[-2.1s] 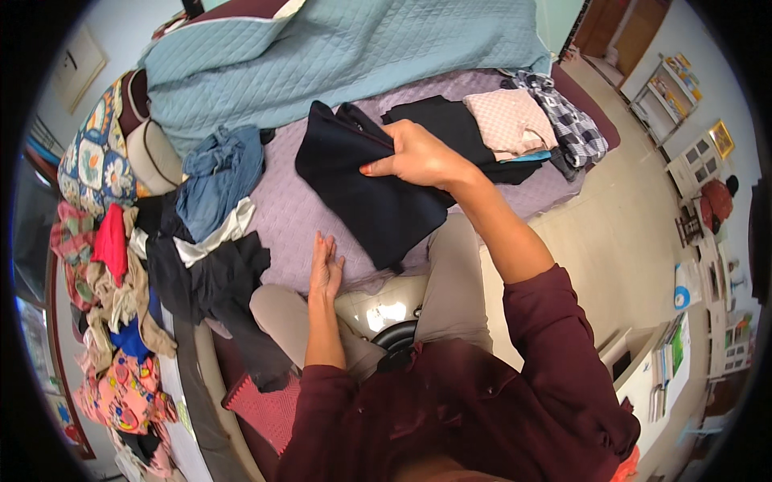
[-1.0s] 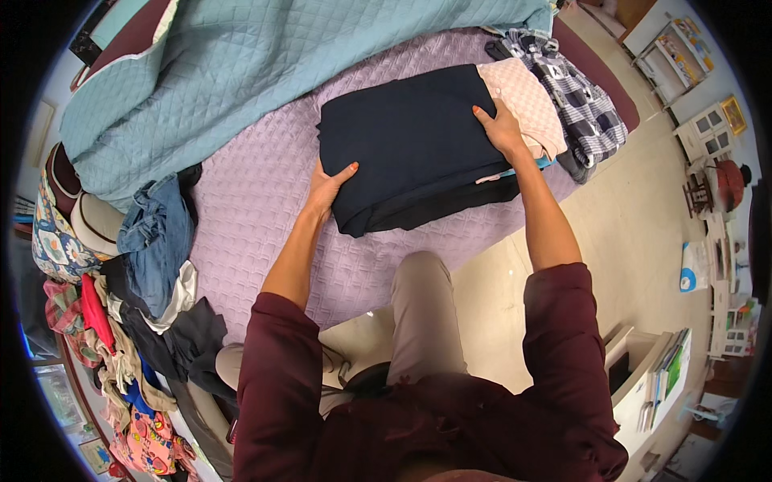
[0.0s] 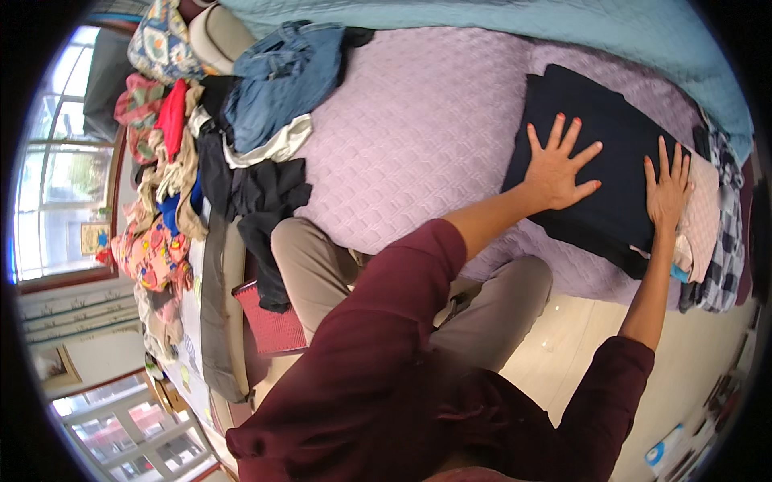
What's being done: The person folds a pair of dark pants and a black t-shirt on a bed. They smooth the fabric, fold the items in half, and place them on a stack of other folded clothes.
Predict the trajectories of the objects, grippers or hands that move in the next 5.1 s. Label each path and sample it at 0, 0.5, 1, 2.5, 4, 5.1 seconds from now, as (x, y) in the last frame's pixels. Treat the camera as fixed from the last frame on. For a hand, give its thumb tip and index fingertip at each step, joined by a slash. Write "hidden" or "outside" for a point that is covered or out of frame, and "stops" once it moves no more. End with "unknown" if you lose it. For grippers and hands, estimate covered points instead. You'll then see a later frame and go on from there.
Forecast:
black t-shirt with small logo: (265, 217) (265, 217) (274, 216) (358, 247) (269, 91) (384, 176)
left hand: (596, 188)/(598, 147) (319, 231)/(307, 213) (286, 240)/(272, 224) (298, 279)/(306, 276) (99, 97)/(105, 82) (352, 303)/(354, 288)
right hand: (650, 160)/(662, 138) (601, 214)/(622, 194) (400, 281)/(405, 260) (385, 299)/(388, 280) outside (482, 254)/(490, 232)

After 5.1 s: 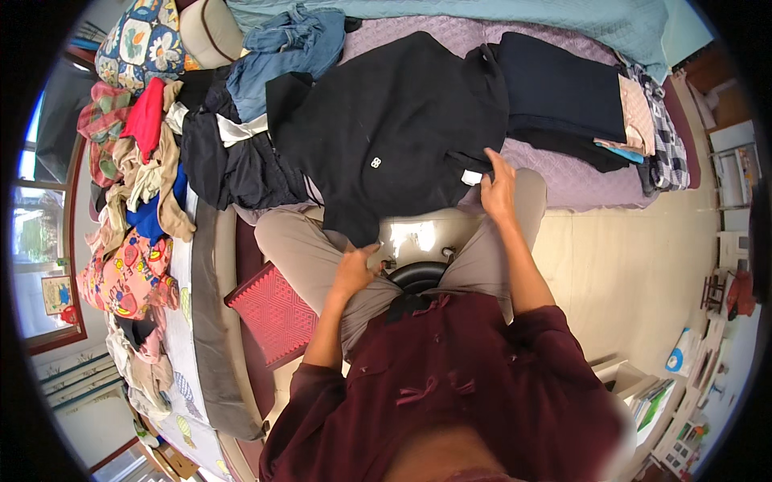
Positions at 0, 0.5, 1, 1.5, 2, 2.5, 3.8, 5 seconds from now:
black t-shirt with small logo: (392, 127) (393, 119) (415, 128) (431, 140) (395, 74) (380, 65) (378, 137) (331, 159)
left hand: (376, 260)/(373, 246) (315, 98)/(314, 80) (330, 173)/(322, 165) (373, 162)/(358, 152) (221, 87)/(240, 79) (207, 71)/(216, 58) (278, 194)/(279, 180) (229, 173)/(232, 157)
right hand: (487, 175)/(490, 154) (441, 169)/(453, 177) (493, 160)/(488, 153) (494, 161)/(494, 152) (589, 66)/(579, 57) (568, 3)/(559, 2) (486, 171)/(490, 164) (308, 122)/(302, 121)

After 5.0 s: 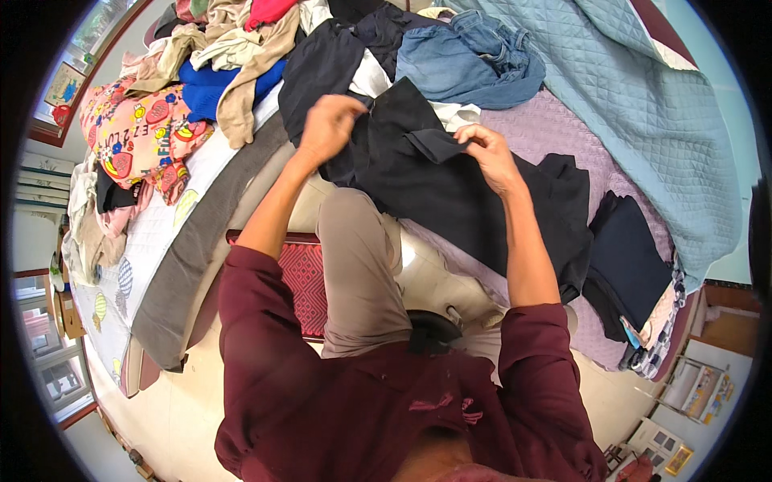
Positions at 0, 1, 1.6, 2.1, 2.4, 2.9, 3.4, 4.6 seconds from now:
black t-shirt with small logo: (458, 199) (453, 186) (452, 178) (472, 173) (456, 174) (456, 178) (496, 200) (506, 208)
left hand: (342, 119)/(361, 106) (384, 192)/(389, 164) (373, 180)/(374, 165) (378, 174)/(377, 164) (371, 155)/(366, 147) (343, 141)/(340, 140) (346, 130)/(340, 131) (529, 156)/(521, 151)
right hand: (463, 148)/(461, 143) (447, 108)/(451, 124) (418, 87)/(415, 77) (469, 218)/(447, 178) (455, 125)/(456, 126) (468, 158)/(480, 125) (550, 226)/(557, 216) (571, 193)/(578, 189)

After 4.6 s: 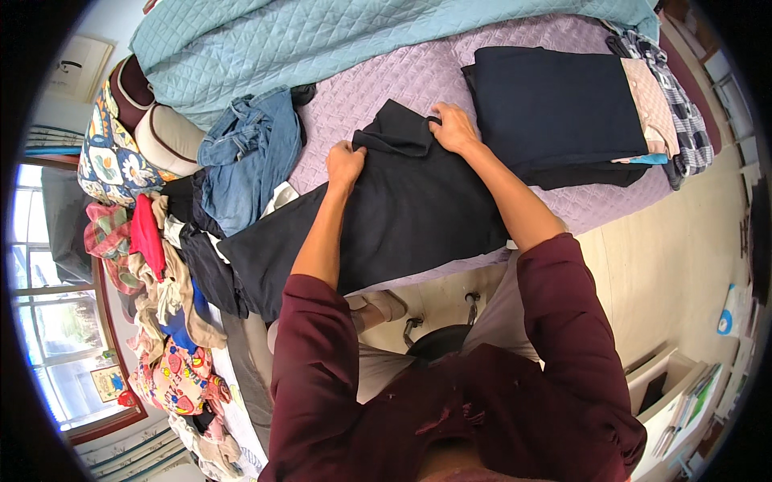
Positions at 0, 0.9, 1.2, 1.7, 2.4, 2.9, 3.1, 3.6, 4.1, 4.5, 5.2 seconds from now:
black t-shirt with small logo: (384, 217) (379, 215) (384, 211) (380, 225) (366, 231) (366, 231) (366, 231) (364, 230) (361, 230) (368, 226) (348, 238)
left hand: (361, 152)/(354, 155) (363, 141)/(360, 146) (364, 141)/(358, 125) (377, 184)/(383, 168) (306, 211)/(297, 190) (365, 230)/(350, 204) (366, 234)/(352, 208) (417, 179)/(425, 154) (428, 203)/(432, 173) (448, 189)/(444, 158) (463, 191)/(424, 173)
right hand: (429, 122)/(433, 109) (412, 114)/(416, 112) (414, 108)/(410, 100) (456, 146)/(445, 144) (417, 205)/(398, 181) (414, 235)/(399, 212) (414, 236)/(402, 212) (502, 214)/(512, 193) (490, 218)/(504, 195) (494, 209)/(516, 192) (435, 228)/(442, 205)

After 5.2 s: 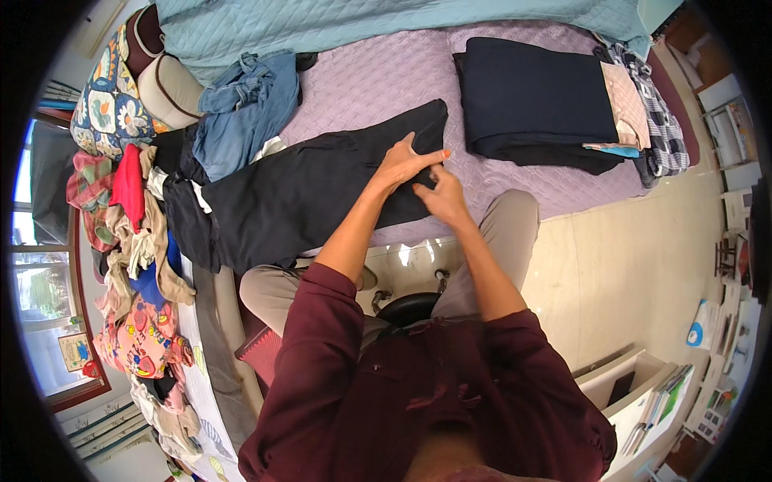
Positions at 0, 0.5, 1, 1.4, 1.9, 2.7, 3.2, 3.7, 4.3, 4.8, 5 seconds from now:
black t-shirt with small logo: (332, 187) (328, 188) (299, 188) (292, 196) (283, 206) (280, 204) (337, 173) (581, 87) (595, 98) stops
left hand: (446, 153)/(411, 140) (424, 156)/(414, 144) (359, 167)/(368, 158) (252, 201)/(256, 193) (239, 213)/(243, 208) (235, 219)/(219, 217) (264, 189)/(246, 179) (504, 51)/(485, 35) (546, 76)/(531, 74) (604, 113)/(601, 77) (595, 122)/(593, 84)
right hand: (415, 188)/(424, 169) (400, 203)/(401, 182) (436, 193)/(433, 179) (394, 198)/(388, 191) (347, 192)/(351, 187) (311, 186)/(320, 172) (382, 156)/(379, 143) (636, 84)/(631, 74) (645, 99)/(648, 96) (608, 90)/(617, 75) (608, 98)/(619, 83)

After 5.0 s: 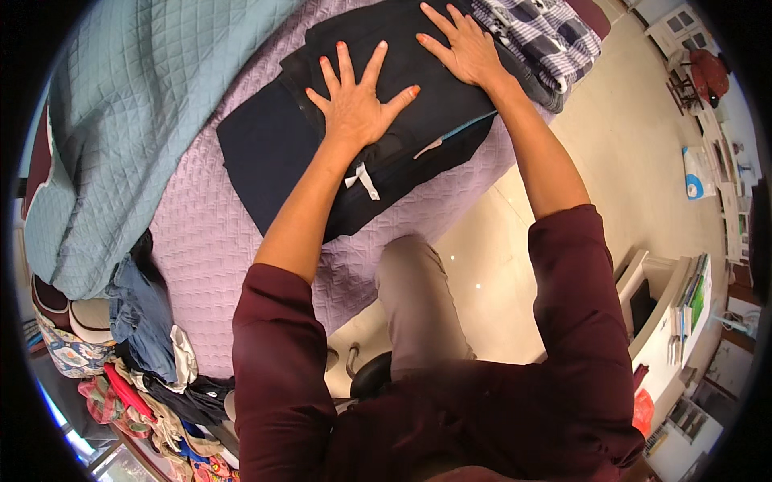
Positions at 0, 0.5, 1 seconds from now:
left hand: (417, 96)/(384, 47) (384, 176)/(360, 132) (223, 379)/(214, 375)
right hand: (422, 42)/(428, 8) (435, 36)/(439, 9) (338, 329)/(324, 316)

